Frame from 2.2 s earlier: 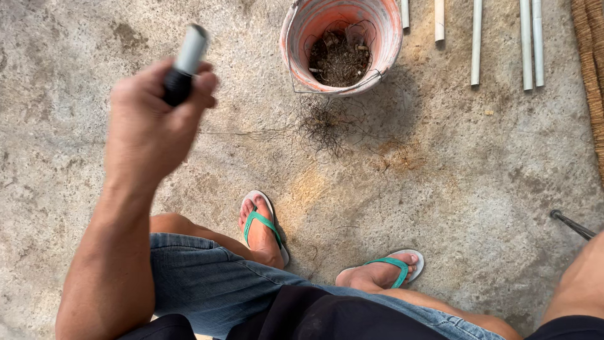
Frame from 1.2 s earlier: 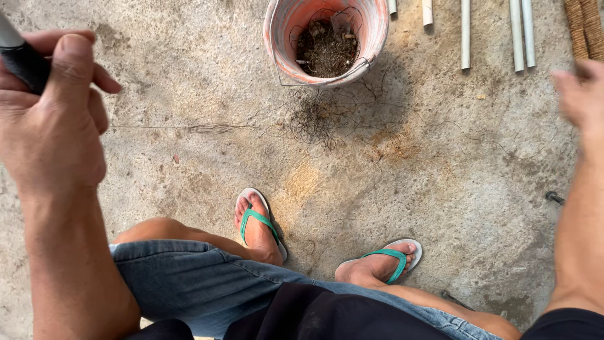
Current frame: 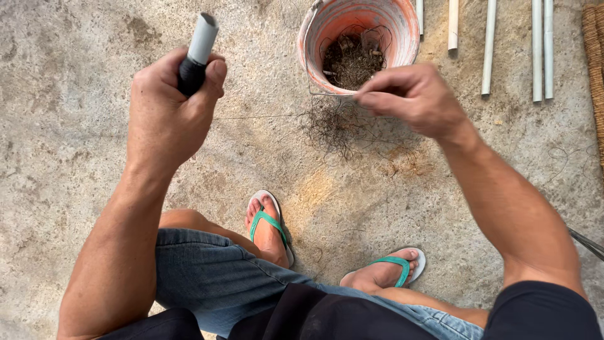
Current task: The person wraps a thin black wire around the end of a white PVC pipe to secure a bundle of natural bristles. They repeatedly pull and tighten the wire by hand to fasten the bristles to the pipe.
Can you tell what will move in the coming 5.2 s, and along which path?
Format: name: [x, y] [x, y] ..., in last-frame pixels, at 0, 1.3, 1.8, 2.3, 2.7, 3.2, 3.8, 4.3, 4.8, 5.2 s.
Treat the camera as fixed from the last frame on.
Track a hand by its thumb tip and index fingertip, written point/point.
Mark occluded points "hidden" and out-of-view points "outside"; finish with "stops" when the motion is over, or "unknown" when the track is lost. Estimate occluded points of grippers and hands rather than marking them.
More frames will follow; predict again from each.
short white PVC pipe wound with black thread: [192, 72] [193, 91] [214, 84] [227, 87] [200, 77] [169, 63] [155, 59] [153, 59] [200, 73] [275, 105]
tangled thin black wire: [328, 125] [303, 129] [287, 123] [304, 123] [297, 136] [305, 128] [308, 126] [318, 123] [326, 128] [331, 130]
left hand: [222, 64]/[220, 69] [218, 101]/[207, 105] [251, 88]/[243, 86] [281, 88]/[277, 78] [254, 75]/[255, 65] [226, 51]/[226, 50] [213, 48]/[212, 38] [210, 45]/[207, 35] [255, 70]/[247, 62] [314, 119]/[305, 101]

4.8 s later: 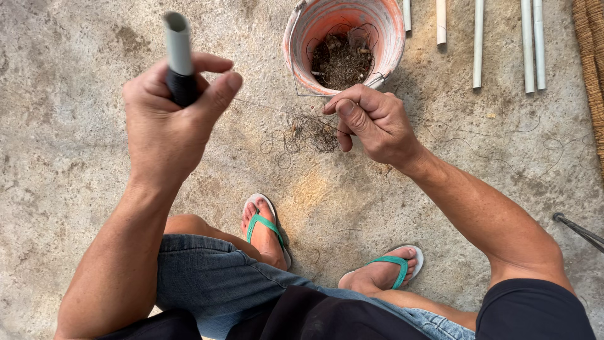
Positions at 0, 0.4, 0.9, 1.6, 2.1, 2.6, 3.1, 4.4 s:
short white PVC pipe wound with black thread: [182, 85] [260, 112] [301, 123] [296, 117] [295, 113] [296, 112] [303, 117] [307, 125]
tangled thin black wire: [311, 132] [317, 135] [329, 148] [331, 147] [330, 144] [330, 143] [334, 143] [329, 150]
left hand: [236, 80]/[229, 72] [299, 124]/[291, 107] [340, 137]/[342, 129] [333, 132]/[332, 129] [332, 128]/[332, 124] [333, 125]/[332, 124] [340, 130]/[336, 120] [337, 139]/[330, 143]
right hand: [343, 107]/[328, 115] [352, 105]/[334, 111] [347, 109]/[329, 114] [355, 104]/[337, 92] [349, 129]/[352, 114] [355, 118]/[358, 116] [351, 118]/[350, 117] [378, 91]/[380, 99]

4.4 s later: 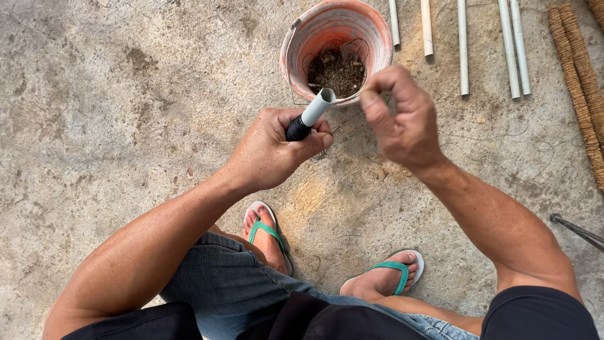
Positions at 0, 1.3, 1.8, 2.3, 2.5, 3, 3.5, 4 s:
short white PVC pipe wound with black thread: [300, 127] [295, 123] [289, 120] [295, 123] [294, 126] [300, 129] [301, 129] [294, 122]
left hand: [329, 140]/[323, 144] [328, 138]/[325, 138] [323, 134]/[320, 136] [328, 139]/[324, 139] [330, 140]/[327, 139] [329, 137]/[325, 134] [335, 136]/[335, 130] [328, 127]/[327, 131]
right hand: [366, 94]/[368, 103] [339, 128]/[344, 119] [361, 128]/[360, 126] [343, 142]/[338, 103] [341, 133]/[333, 122] [358, 123]/[351, 119] [346, 135]/[335, 120] [351, 130]/[345, 118]

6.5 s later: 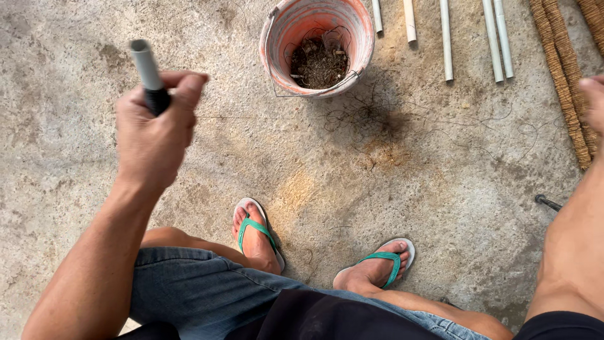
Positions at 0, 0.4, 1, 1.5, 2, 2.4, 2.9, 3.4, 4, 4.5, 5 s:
short white PVC pipe wound with black thread: [157, 97] [271, 108] [236, 86] [232, 83] [234, 77] [254, 76] [326, 162] [343, 174] [328, 124] [312, 97] [323, 131]
tangled thin black wire: [373, 121] [377, 120] [350, 136] [366, 134] [364, 129] [371, 131] [370, 141] [377, 131] [370, 143] [380, 114] hidden
left hand: [196, 82]/[204, 89] [311, 108]/[314, 120] [261, 74]/[282, 86] [265, 74]/[266, 93] [272, 89]/[260, 73] [246, 90]/[251, 81] [319, 169]/[328, 158] [328, 182]/[329, 157] [315, 141]/[306, 130] [301, 117]/[293, 103] [314, 146]/[309, 134]
right hand: [561, 84]/[581, 76] [309, 176]/[300, 92] [344, 125]/[334, 120] [383, 119]/[373, 116] [369, 141]/[362, 134] [358, 175]/[349, 167] [376, 132]/[364, 121] [385, 81]/[374, 80] [384, 123]/[373, 134] [319, 142]/[316, 131] [335, 137]/[333, 123]

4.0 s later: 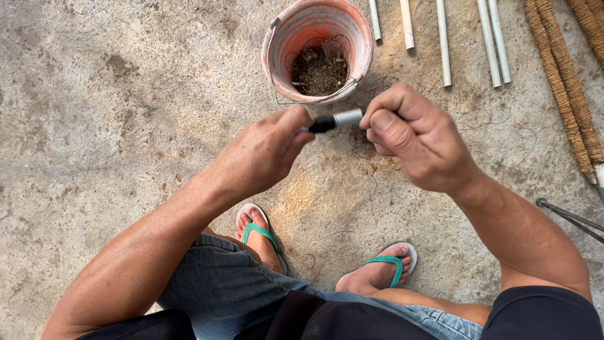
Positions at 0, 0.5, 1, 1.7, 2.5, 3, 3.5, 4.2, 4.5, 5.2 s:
short white PVC pipe wound with black thread: [323, 124] [307, 97] [318, 130] [324, 134] [319, 141] [316, 140] [320, 139] [325, 147] [328, 149] [310, 114]
tangled thin black wire: [364, 141] [374, 113] hidden hidden hidden hidden hidden [329, 127] [342, 122] [373, 109]
left hand: [311, 141]/[302, 130] [297, 117]/[288, 103] [310, 146]/[305, 134] [310, 152]/[310, 135] [312, 143]/[312, 131] [307, 142]/[309, 132] [313, 146]/[318, 134] [321, 163]/[322, 142] [322, 164]/[322, 143] [307, 130]/[307, 116]
right hand: [377, 120]/[367, 132] [315, 141]/[312, 131] [331, 137]/[328, 123] [332, 136]/[337, 127] [327, 143]/[331, 132] [324, 144]/[326, 131] [327, 137]/[330, 126] [336, 135]/[337, 130] [337, 137]/[333, 134] [320, 158]/[317, 146]

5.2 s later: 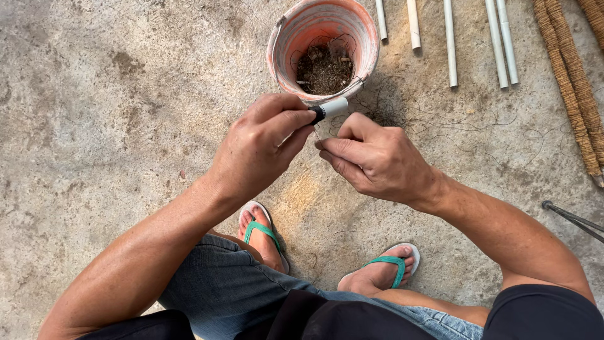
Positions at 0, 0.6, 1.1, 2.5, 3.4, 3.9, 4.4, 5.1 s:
short white PVC pipe wound with black thread: [315, 114] [319, 133] [334, 155] [326, 150] [322, 133] [327, 140] [332, 160] [324, 137]
tangled thin black wire: [379, 110] [376, 107] [365, 137] [368, 104] [379, 120] [381, 118] [374, 112] [376, 115]
left hand: [311, 131]/[311, 116] [318, 151]/[318, 139] [328, 170]/[331, 156] [319, 167]/[319, 150] [316, 145]/[315, 131] [320, 154]/[314, 136] [324, 171]/[324, 143] [314, 150]/[309, 116]
right hand: [324, 159]/[321, 147] [337, 148]/[338, 135] [356, 118]/[352, 116] [351, 135]/[344, 128] [327, 169]/[322, 165] [325, 160]/[318, 158] [336, 153]/[323, 148] [324, 165]/[317, 157]

